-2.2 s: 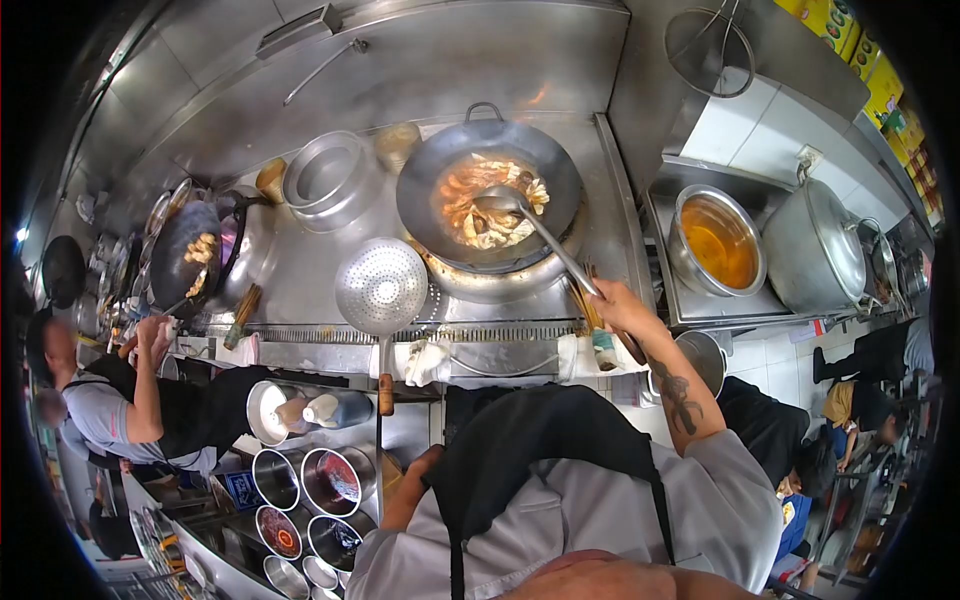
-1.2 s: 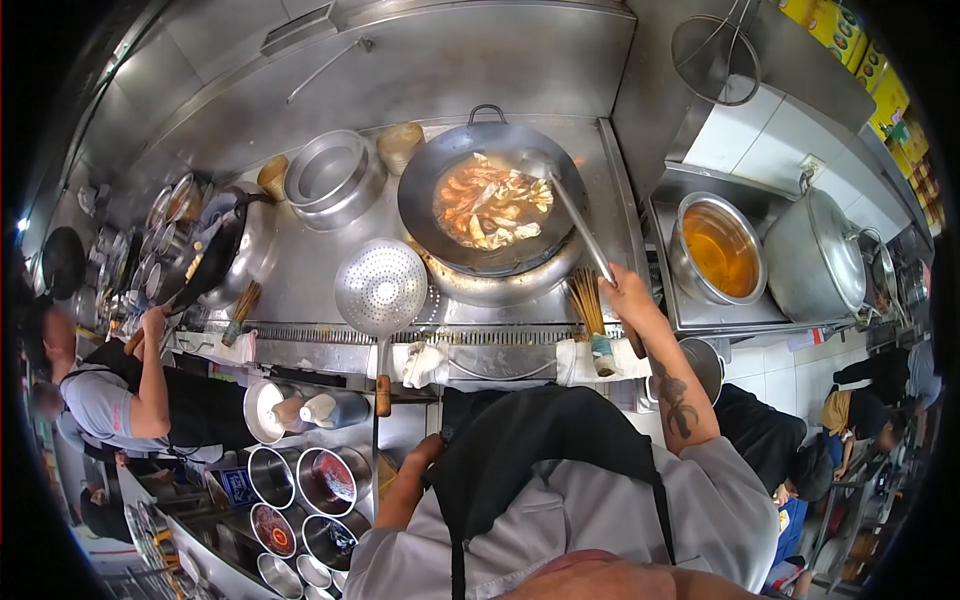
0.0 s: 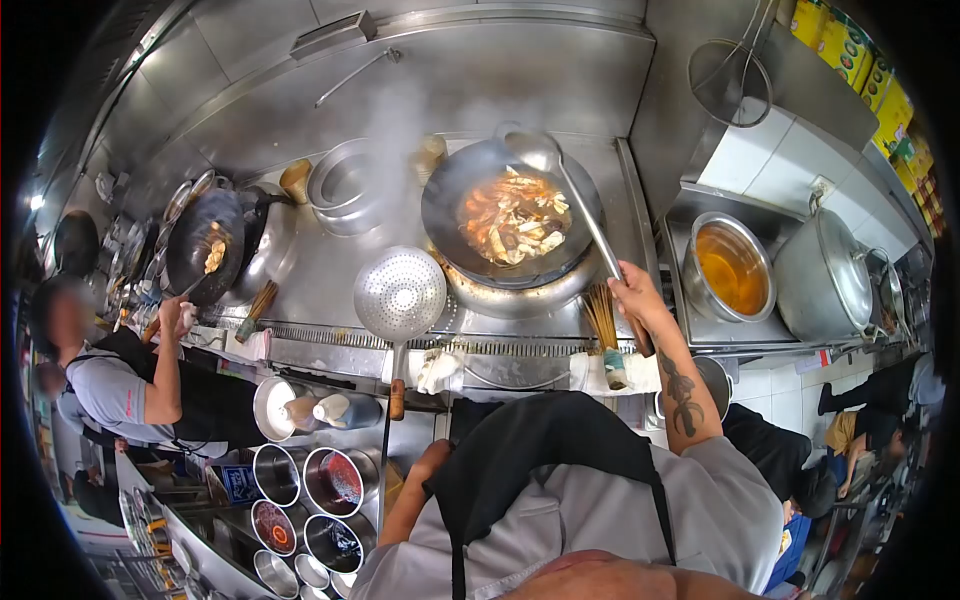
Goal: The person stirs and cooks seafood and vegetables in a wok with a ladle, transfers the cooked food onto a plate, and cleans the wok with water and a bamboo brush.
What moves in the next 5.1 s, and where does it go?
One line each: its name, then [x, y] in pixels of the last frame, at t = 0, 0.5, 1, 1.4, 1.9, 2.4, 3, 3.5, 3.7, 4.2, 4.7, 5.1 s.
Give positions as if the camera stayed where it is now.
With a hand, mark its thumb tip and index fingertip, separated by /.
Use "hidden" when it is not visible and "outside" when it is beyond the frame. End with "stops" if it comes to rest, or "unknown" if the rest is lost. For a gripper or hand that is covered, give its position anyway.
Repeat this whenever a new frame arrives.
long steel ladle: [586, 216] [576, 240] [571, 255] [556, 269] [568, 267] [577, 265] [600, 260] [573, 264] [570, 269] [569, 265] [585, 255] [574, 266]
left hand: [461, 458]/[456, 455] [469, 447]/[470, 444] [472, 448]/[470, 442] [475, 443]/[469, 442] [477, 444]/[470, 443] [479, 443]/[471, 440] [478, 447]/[470, 441] [481, 440]/[475, 439] [485, 439]/[479, 438] [484, 441]/[476, 438] [481, 441]/[474, 439] [487, 435]/[479, 436]
right hand: [609, 283]/[607, 279] [599, 295]/[603, 285] [605, 314]/[604, 305] [596, 327]/[596, 321] [614, 327]/[612, 308] [641, 316]/[634, 300] [665, 314]/[659, 290] [622, 331]/[618, 316] [609, 324]/[607, 310] [607, 329]/[609, 314] [613, 314]/[615, 306] [615, 324]/[612, 315]

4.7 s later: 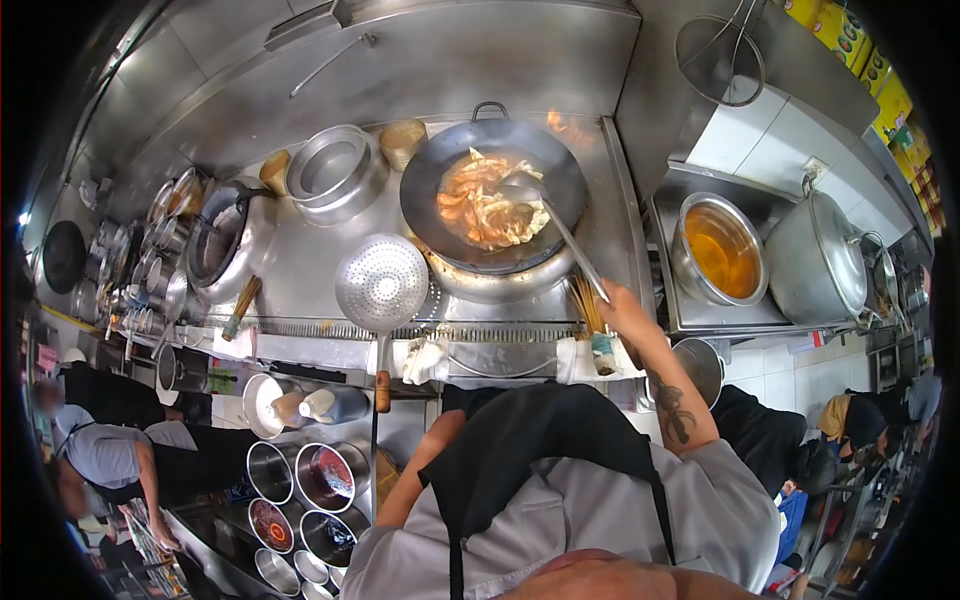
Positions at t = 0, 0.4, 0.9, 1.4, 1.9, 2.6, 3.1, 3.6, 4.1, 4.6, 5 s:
long steel ladle: [569, 238] [556, 251] [571, 244] [554, 243] [569, 204] [516, 204] [516, 207] [564, 208] [538, 216] [532, 229] [526, 223]
left hand: [469, 429]/[462, 428] [474, 423]/[467, 425] [468, 400]/[466, 398] [497, 389]/[496, 386] [470, 418]/[469, 415] [461, 425]/[460, 421] [458, 426]/[457, 424] [460, 422]/[459, 420] [463, 420]/[461, 418] [463, 414]/[462, 413] [466, 410]/[464, 409]
right hand: [599, 299]/[600, 290] [600, 310]/[597, 301] [616, 310]/[617, 289] [597, 301]/[598, 284] [584, 253]/[588, 252] [520, 225]/[522, 229] [523, 230]/[525, 232] [588, 253]/[592, 254] [561, 260]/[560, 262] [564, 267]/[564, 257] [552, 265]/[554, 254]

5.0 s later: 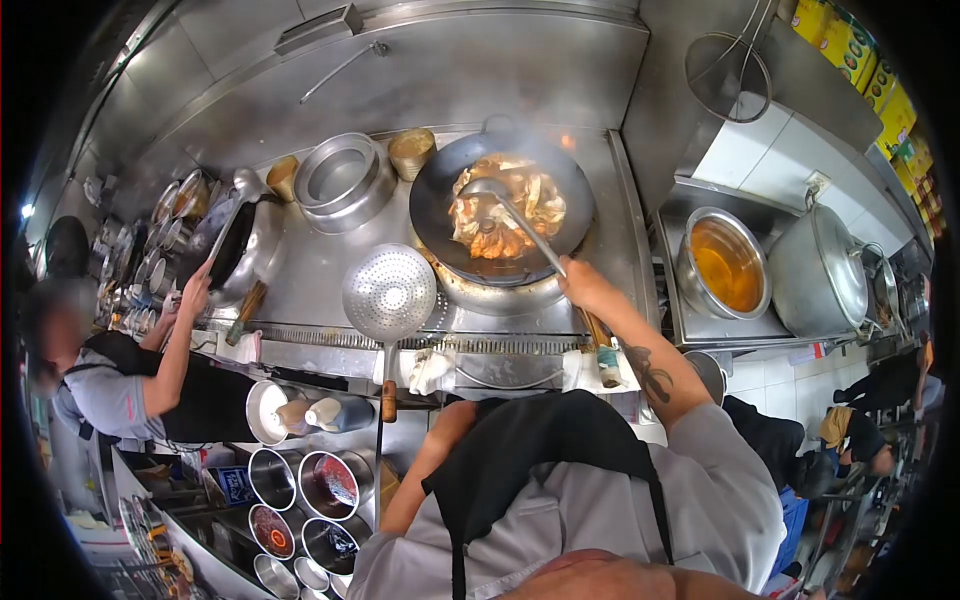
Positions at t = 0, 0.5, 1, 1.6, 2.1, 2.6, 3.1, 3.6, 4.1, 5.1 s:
long steel ladle: [535, 237] [545, 243] [553, 235] [550, 271] [544, 274] [548, 277] [569, 282] [600, 261] [563, 224] [540, 249]
right hand: [561, 279]/[563, 268] [572, 286]/[574, 275] [579, 282]/[582, 269] [605, 335]/[598, 323] [583, 333]/[584, 319] [591, 335]/[586, 323] [615, 344]/[615, 338] [637, 317]/[638, 302] [581, 264]/[580, 269] [565, 293]/[565, 295]

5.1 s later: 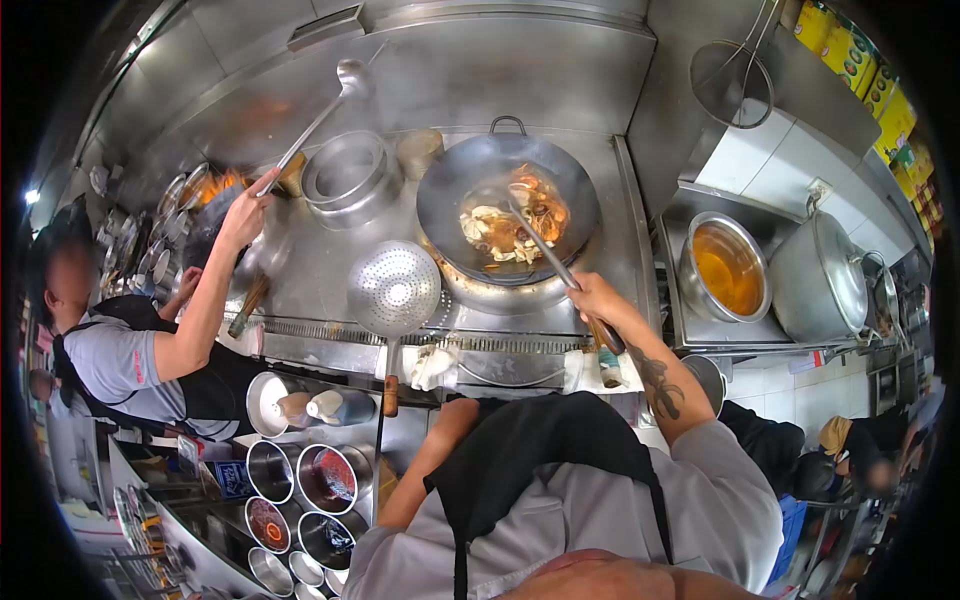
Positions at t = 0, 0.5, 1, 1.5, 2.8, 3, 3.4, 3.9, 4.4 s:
long steel ladle: [545, 247] [545, 258] [552, 281] [582, 282] [571, 222] [576, 224] [575, 225] [536, 232] [560, 243]
right hand: [569, 291]/[569, 293] [577, 303]/[580, 298] [613, 348]/[606, 343] [637, 344]/[634, 324] [585, 264]/[586, 267] [581, 258]/[583, 263] [588, 265]/[588, 270] [543, 259]/[548, 265] [586, 286]/[586, 282]

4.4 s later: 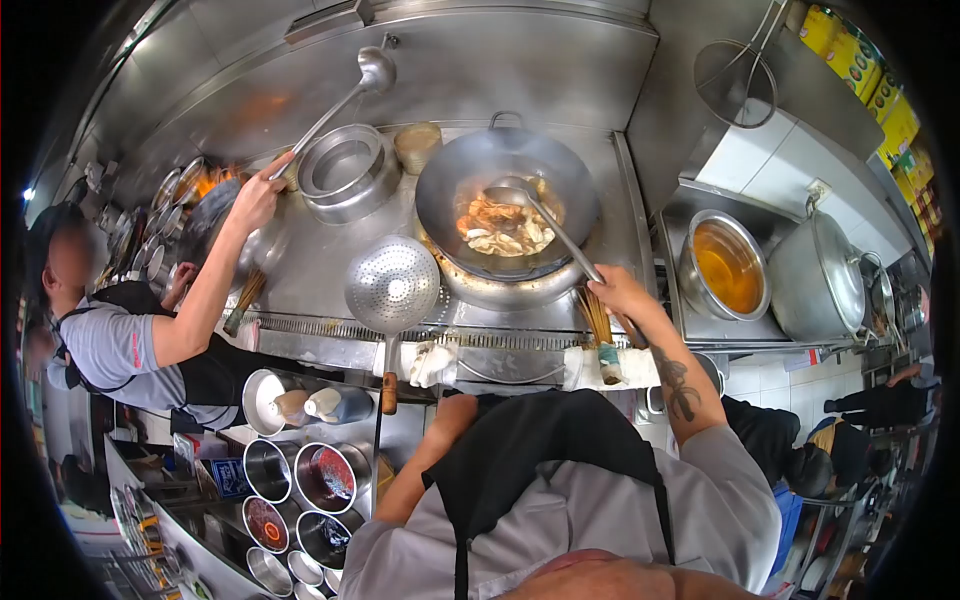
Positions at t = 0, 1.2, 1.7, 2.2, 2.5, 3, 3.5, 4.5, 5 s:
long steel ladle: [564, 238] [608, 251] [618, 276] [647, 296] [646, 312] [641, 309] [654, 298] hidden hidden
left hand: [473, 411]/[467, 411] [541, 277]/[532, 280] [535, 275]/[528, 277] [537, 275]/[529, 275] [539, 274]/[531, 277] [569, 354]/[570, 338] [479, 486]/[476, 492] outside outside
right hand: [589, 282]/[589, 278] [622, 320]/[622, 306] [630, 342]/[631, 330] [641, 343]/[649, 335] [635, 352]/[643, 345] [638, 362]/[645, 346] [600, 301]/[598, 279] [470, 489]/[459, 485] [453, 512]/[443, 511]

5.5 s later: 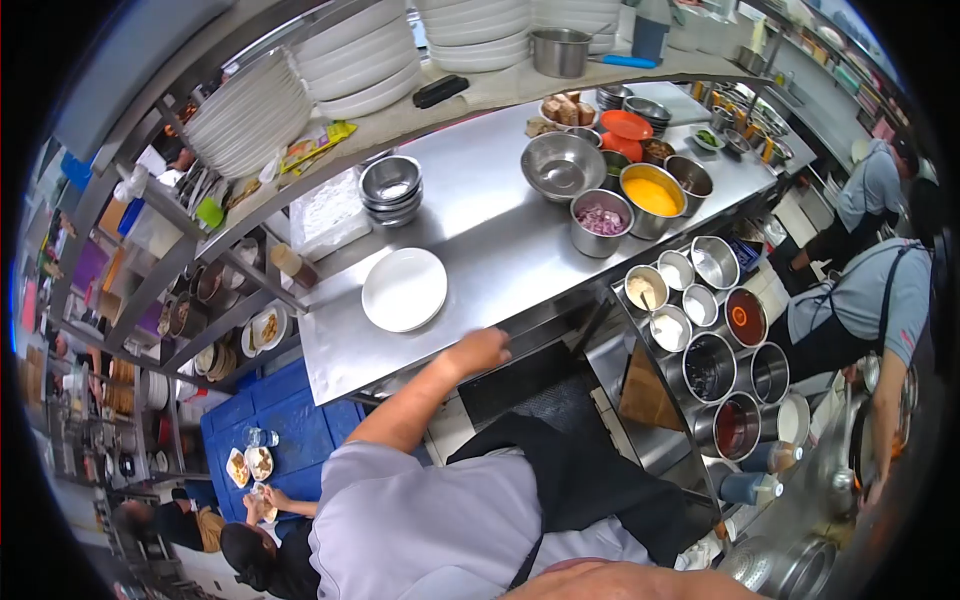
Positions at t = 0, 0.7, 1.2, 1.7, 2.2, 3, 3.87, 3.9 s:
small green container: [210, 213] [210, 213] [210, 213] hidden hidden [636, 388] [705, 525] [705, 527]
left hand: [506, 355]/[501, 346] [642, 402]/[640, 402] [326, 181]/[317, 177] [215, 200]/[211, 195] [208, 210]/[203, 202] [646, 396]/[654, 377] [708, 532]/[730, 522] [709, 533]/[730, 524]
right hand: [620, 470]/[625, 462] [630, 436]/[629, 435] [632, 457]/[633, 459] [627, 443]/[630, 447] [631, 448]/[634, 452] [628, 421]/[659, 369] [681, 512]/[726, 511] [681, 514]/[726, 514]

